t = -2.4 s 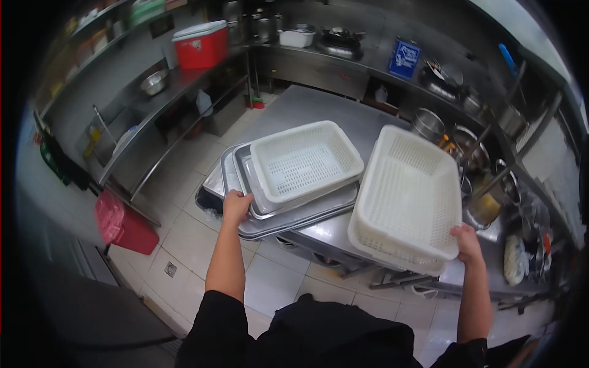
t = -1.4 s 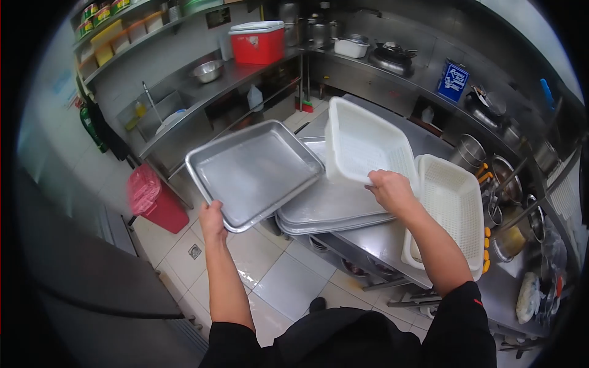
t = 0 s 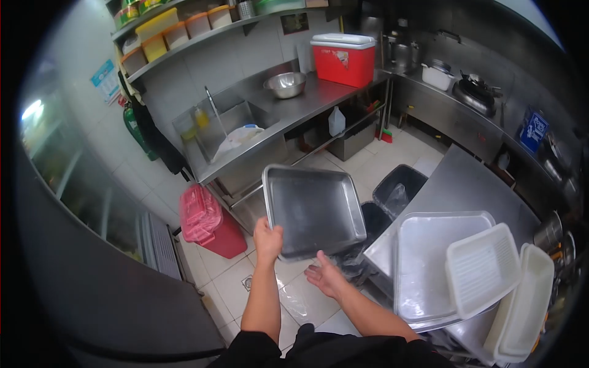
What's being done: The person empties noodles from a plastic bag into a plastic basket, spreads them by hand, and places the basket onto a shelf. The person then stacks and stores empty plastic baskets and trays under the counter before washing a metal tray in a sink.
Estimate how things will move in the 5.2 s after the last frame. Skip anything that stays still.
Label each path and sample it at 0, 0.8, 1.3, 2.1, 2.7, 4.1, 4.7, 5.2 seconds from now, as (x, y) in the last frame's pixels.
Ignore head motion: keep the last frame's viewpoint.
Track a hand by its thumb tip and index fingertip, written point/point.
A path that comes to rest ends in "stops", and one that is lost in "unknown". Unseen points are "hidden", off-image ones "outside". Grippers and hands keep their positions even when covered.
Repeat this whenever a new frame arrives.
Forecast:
deep metal tray: (313, 212) (344, 349) outside outside hidden hidden hidden hidden
deep metal tray: (313, 213) (334, 339) outside outside outside hidden hidden hidden
left hand: (277, 227)/(272, 220) (295, 314)/(293, 306) outside outside outside unknown
right hand: (316, 256)/(313, 262) (341, 360)/(338, 360) outside outside outside unknown

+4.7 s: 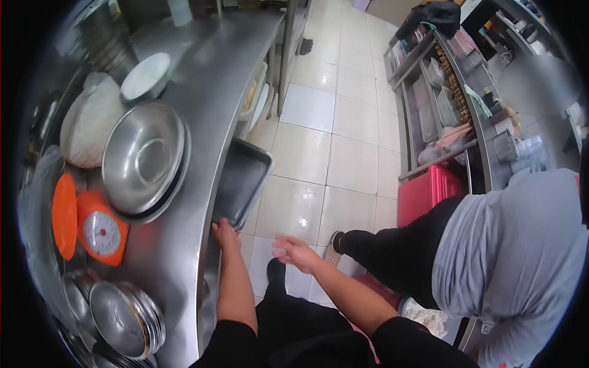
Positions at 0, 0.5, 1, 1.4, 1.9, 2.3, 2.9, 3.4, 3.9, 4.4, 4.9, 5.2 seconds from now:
deep metal tray: (239, 184) (219, 172) (247, 218) (287, 360) outside outside outside hidden hidden hidden hidden hidden
left hand: (223, 218)/(220, 216) (197, 184)/(199, 188) (232, 267)/(232, 260) outside outside outside outside unknown
right hand: (277, 241)/(276, 239) (338, 289)/(339, 290) (346, 288)/(337, 285) (350, 361)/(340, 351) outside outside outside unknown

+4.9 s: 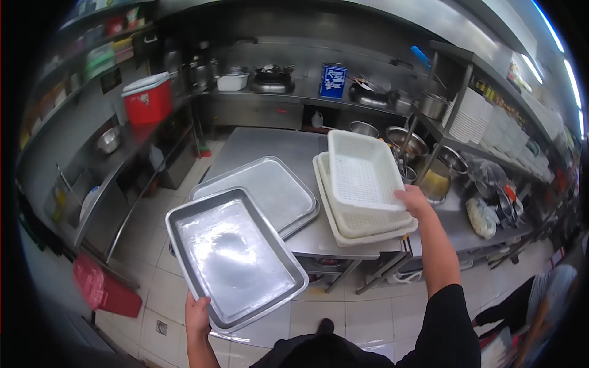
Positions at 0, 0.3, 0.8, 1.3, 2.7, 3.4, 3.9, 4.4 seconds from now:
small white plastic basket: (365, 172) (369, 187) (374, 177) (370, 200) (377, 205) stops
stack of large white plastic baskets: (364, 207) (364, 207) (368, 185) (362, 210) (359, 194) stops
deep metal tray: (237, 258) (276, 254) (307, 238) hidden hidden hidden hidden hidden
large flat metal tray: (262, 191) (262, 191) (262, 191) (262, 191) (243, 199) (222, 181) (183, 147) (190, 127)
left hand: (208, 301)/(203, 281) (249, 292)/(244, 275) (290, 274)/(280, 256) (329, 241)/(329, 237) (216, 210)/(212, 205) (194, 184)/(196, 185) (210, 190)/(213, 191) (192, 171)/(194, 171)
right hand: (395, 194)/(393, 191) (372, 239)/(369, 209) (370, 206)/(369, 191) (374, 253)/(363, 230) (274, 260)/(274, 254) (247, 186)/(255, 190) (146, 125)/(157, 123) (189, 117)/(199, 111)

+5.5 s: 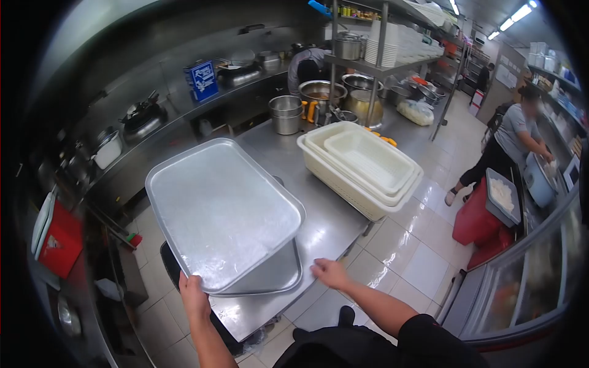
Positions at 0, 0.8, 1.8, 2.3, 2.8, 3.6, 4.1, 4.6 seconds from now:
small white plastic basket: (370, 159) (372, 162) (387, 159) (361, 199) (363, 210) (389, 236) (476, 211) (480, 188)
stack of large white plastic baskets: (361, 168) (371, 167) (394, 173) (360, 211) (362, 215) (384, 236) (476, 207) (475, 182)
large flat metal tray: (224, 213) (318, 227) (331, 224) hidden hidden hidden hidden hidden
left hand: (197, 279)/(194, 264) (298, 288)/(285, 274) (336, 281)/(320, 266) (346, 265)/(340, 258) (321, 262)/(320, 260) (324, 256)/(319, 255) (445, 205)/(439, 209) (447, 190)/(441, 192)
right hand: (312, 268)/(316, 262) (390, 205)/(386, 202) (414, 207)/(415, 205) (409, 255)/(405, 256) (407, 192)/(388, 203) (432, 223)/(417, 223) (497, 215)/(486, 215) (494, 193)/(482, 197)

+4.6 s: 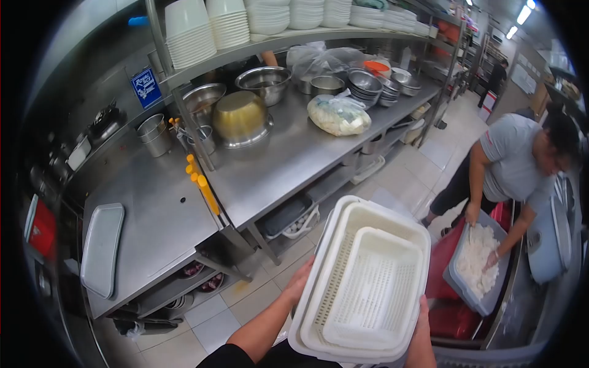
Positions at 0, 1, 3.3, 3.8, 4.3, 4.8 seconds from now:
small white plastic basket: (375, 290) (376, 236) hidden hidden hidden hidden
stack of large white plastic baskets: (362, 279) (371, 230) hidden hidden hidden hidden
large flat metal tray: (102, 249) (102, 249) (102, 249) (102, 249) (104, 250) (100, 268)
left hand: (313, 266)/(319, 261) (340, 229)/(343, 235) (273, 320)/(277, 323) (146, 331)/(152, 331) (78, 280)/(82, 284) (75, 280)/(75, 279)
right hand: (426, 295)/(406, 287) (402, 227)/(397, 230) (297, 293)/(300, 293) (166, 289)/(173, 290) (107, 249)/(118, 236) (94, 261)/(99, 255)

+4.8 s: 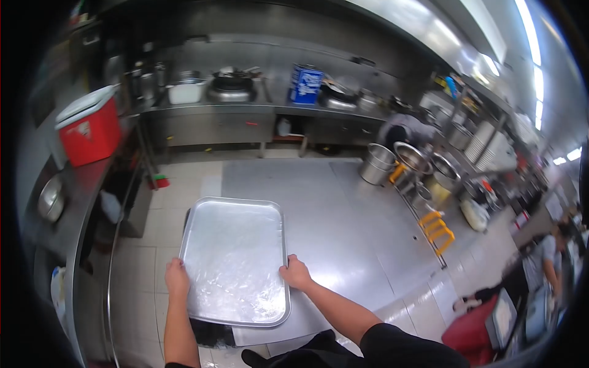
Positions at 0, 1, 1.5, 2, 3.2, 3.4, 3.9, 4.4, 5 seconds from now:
large flat metal tray: (235, 261) (221, 198) (200, 146) (223, 198) (61, 303) (52, 289) (51, 290) (49, 291) (54, 299)
left hand: (182, 267)/(180, 264) (175, 236)/(195, 234) (125, 200)/(134, 186) (163, 221)/(169, 214) unknown
right hand: (285, 265)/(292, 257) (206, 222)/(225, 210) (257, 208)/(265, 197) (286, 236)/(291, 230) (53, 273)/(60, 266) (61, 288)/(70, 287) unknown

